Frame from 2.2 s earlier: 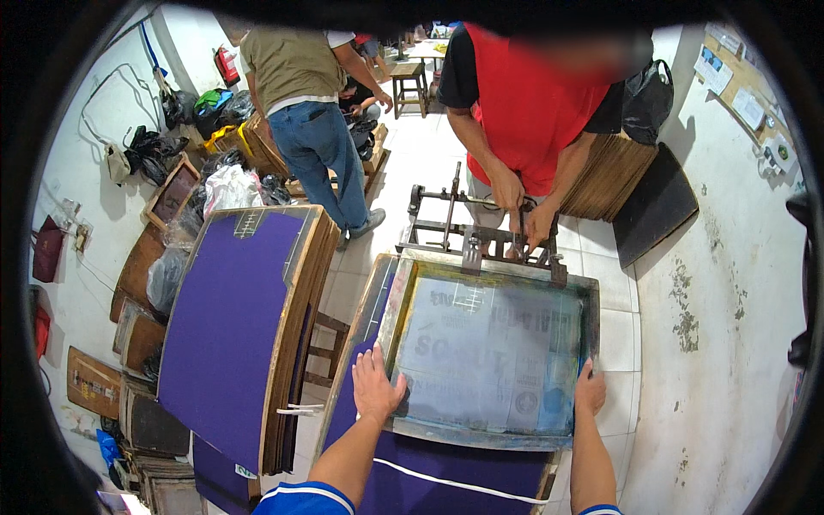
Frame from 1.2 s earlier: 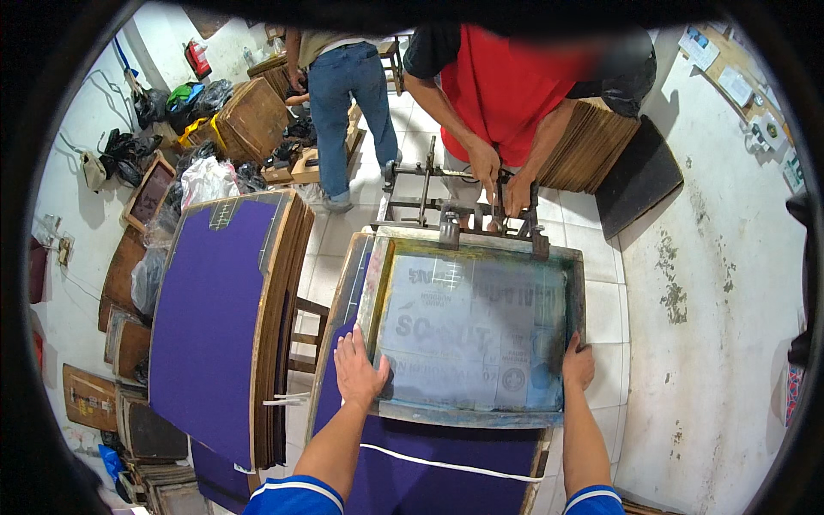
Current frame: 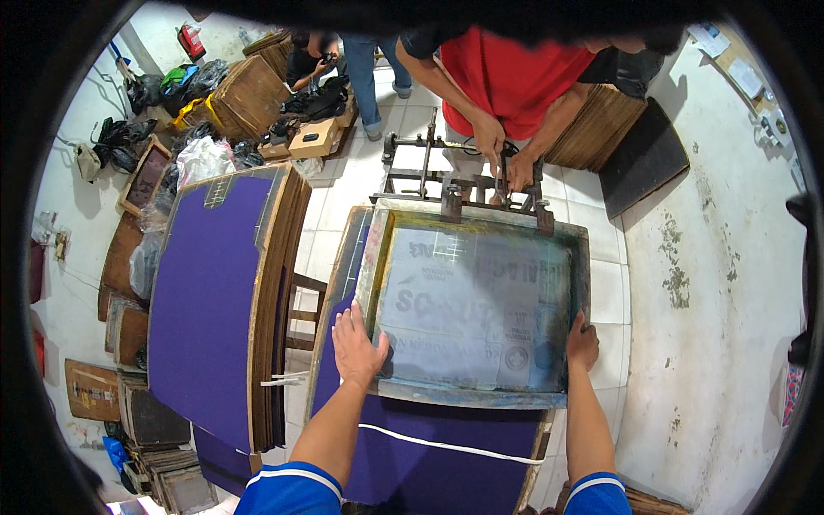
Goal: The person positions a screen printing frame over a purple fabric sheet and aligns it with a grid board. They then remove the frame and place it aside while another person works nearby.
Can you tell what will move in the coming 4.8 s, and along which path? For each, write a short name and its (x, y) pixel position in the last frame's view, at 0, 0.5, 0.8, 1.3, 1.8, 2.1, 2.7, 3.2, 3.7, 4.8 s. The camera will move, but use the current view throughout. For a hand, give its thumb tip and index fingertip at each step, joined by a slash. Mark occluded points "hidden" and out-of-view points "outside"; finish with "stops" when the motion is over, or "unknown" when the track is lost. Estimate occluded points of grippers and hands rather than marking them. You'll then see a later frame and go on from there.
left hand: (381, 335)/(352, 302) (380, 335)/(351, 302) (380, 334)/(352, 302) (380, 332)/(351, 300) (380, 335)/(354, 304) (382, 336)/(355, 305) (383, 335)/(356, 304) (331, 346)/(309, 326) (323, 374)/(327, 380) (323, 375)/(327, 380)
right hand: (581, 312)/(585, 332) (581, 311)/(584, 333) (580, 312)/(584, 332) (576, 314)/(588, 321) (441, 314)/(448, 282) (447, 292)/(450, 262) (446, 307)/(447, 283) (557, 430)/(562, 429) (543, 418)/(542, 420) (544, 419)/(543, 423)

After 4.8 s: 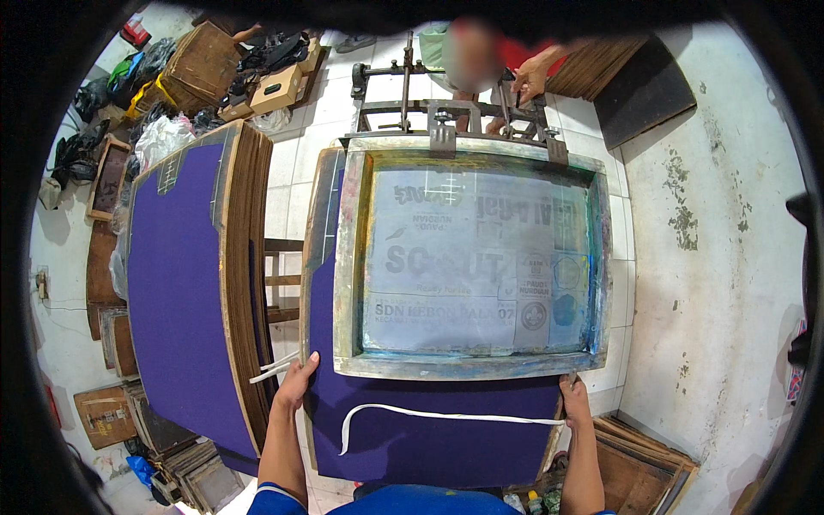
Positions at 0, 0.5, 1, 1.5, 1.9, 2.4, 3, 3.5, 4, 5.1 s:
screen printing frame: (472, 255) (472, 255) (474, 254) (475, 257) (473, 256) (472, 255) (472, 251) (470, 251) hidden (461, 267)
left hand: (316, 354)/(322, 355) (317, 349)/(324, 353) (315, 346)/(324, 349) (305, 346)/(306, 357) (306, 349)/(306, 358) (305, 349)/(304, 359) (305, 350)/(304, 360) (305, 350)/(303, 360) (305, 348)/(303, 359) (309, 336)/(325, 342)
right hand: (562, 376)/(560, 378) (563, 373)/(562, 379) (564, 368)/(575, 364) (428, 257)/(405, 235) (430, 248)/(404, 230) (428, 252)/(403, 234) (429, 260)/(402, 241) (430, 248)/(403, 232) unknown

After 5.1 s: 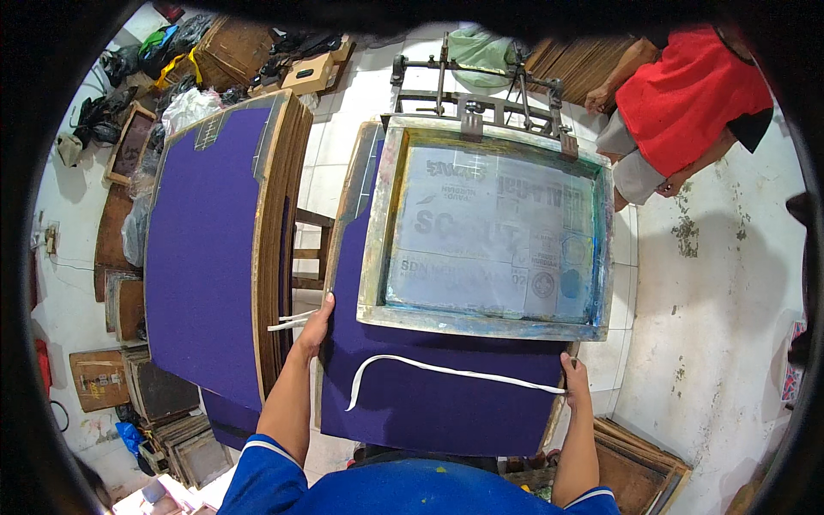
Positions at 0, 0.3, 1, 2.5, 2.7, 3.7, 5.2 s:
board with purple fabric sheet: (444, 351) (448, 350) (454, 352) (446, 354) (450, 362) (355, 452) (355, 452)
right hand: (563, 353)/(559, 361) (564, 351)/(559, 359) (564, 350)/(558, 357) (563, 349)/(556, 356) (560, 343)/(560, 348) (385, 411)/(381, 391) (231, 467)/(234, 461)

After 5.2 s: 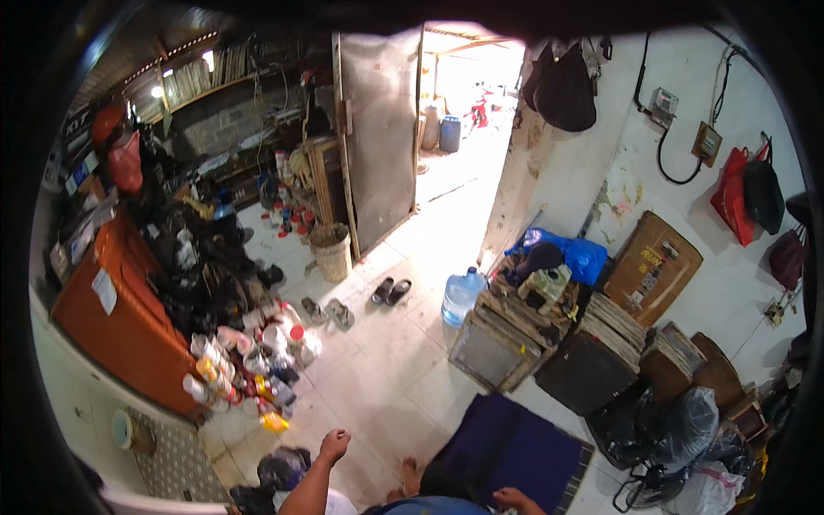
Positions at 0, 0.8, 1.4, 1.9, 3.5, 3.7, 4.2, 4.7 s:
long metal ruler: hidden hidden (541, 39) (532, 17) hidden hidden hidden hidden
left hand: (351, 434)/(345, 433) (494, 135)/(491, 137) (535, 87)/(532, 85) (519, 39)/(522, 40) outside unknown
right hand: (493, 495)/(495, 500) (501, 309)/(503, 313) (510, 289)/(509, 297) (498, 309)/(497, 317) outside outside unknown

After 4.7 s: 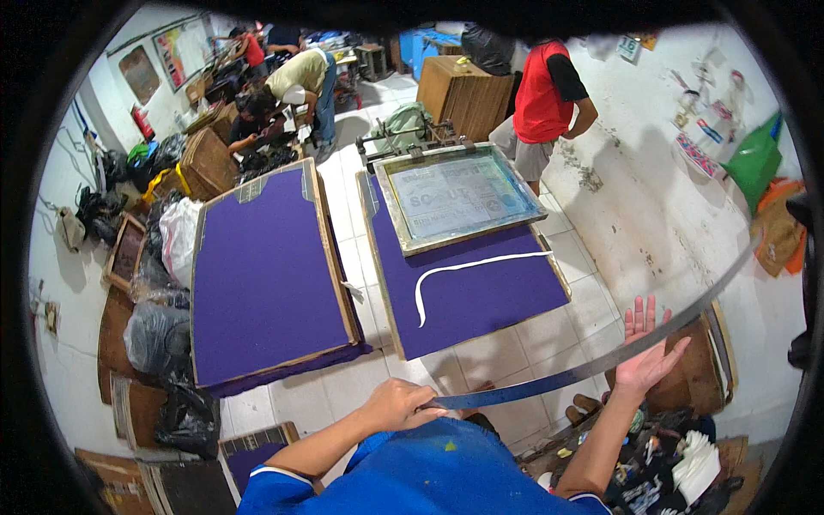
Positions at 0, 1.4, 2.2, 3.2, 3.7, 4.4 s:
long metal ruler: (631, 350) (272, 211) (263, 245) (267, 273) stops
left hand: (442, 415)/(427, 405) (282, 313)/(296, 326) (285, 331)/(272, 326) (398, 414)/(403, 425) (387, 377)/(387, 383) (434, 401)/(430, 410)
right hand: (687, 337)/(667, 303) (470, 317)/(468, 303) (514, 364)/(519, 357) (521, 351)/(521, 352) (534, 366)/(536, 369) (551, 366)/(551, 369)

